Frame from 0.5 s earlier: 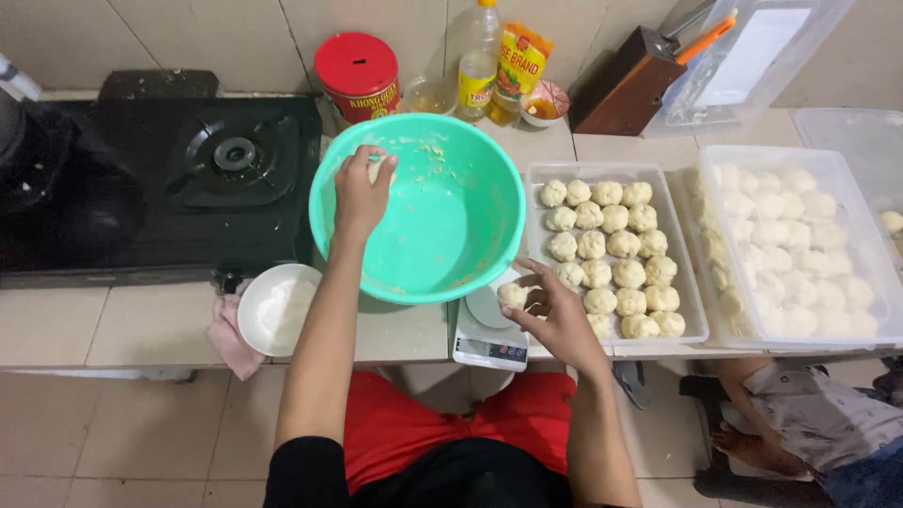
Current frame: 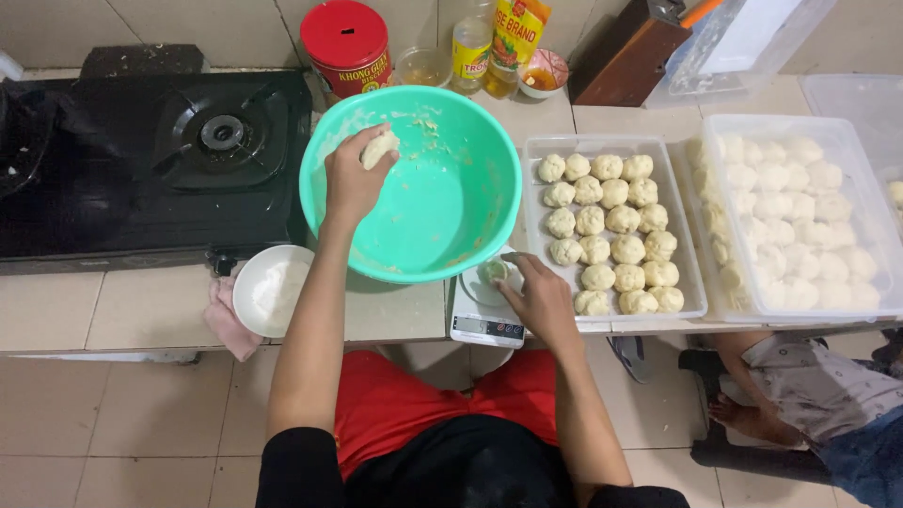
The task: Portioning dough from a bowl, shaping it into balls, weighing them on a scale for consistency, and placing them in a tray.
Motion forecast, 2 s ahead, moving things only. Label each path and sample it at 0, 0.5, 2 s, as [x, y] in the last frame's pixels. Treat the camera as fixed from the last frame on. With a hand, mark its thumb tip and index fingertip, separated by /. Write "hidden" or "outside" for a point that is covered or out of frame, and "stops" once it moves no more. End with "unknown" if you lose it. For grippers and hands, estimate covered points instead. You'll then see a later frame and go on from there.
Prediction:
lump of pale dough: [378, 148] [388, 166] [396, 167]
left hand: [395, 152]/[386, 125] [390, 160]/[384, 144] [416, 155]/[409, 159]
right hand: [499, 285]/[504, 263] [502, 287]/[503, 258] [528, 356]/[521, 328]

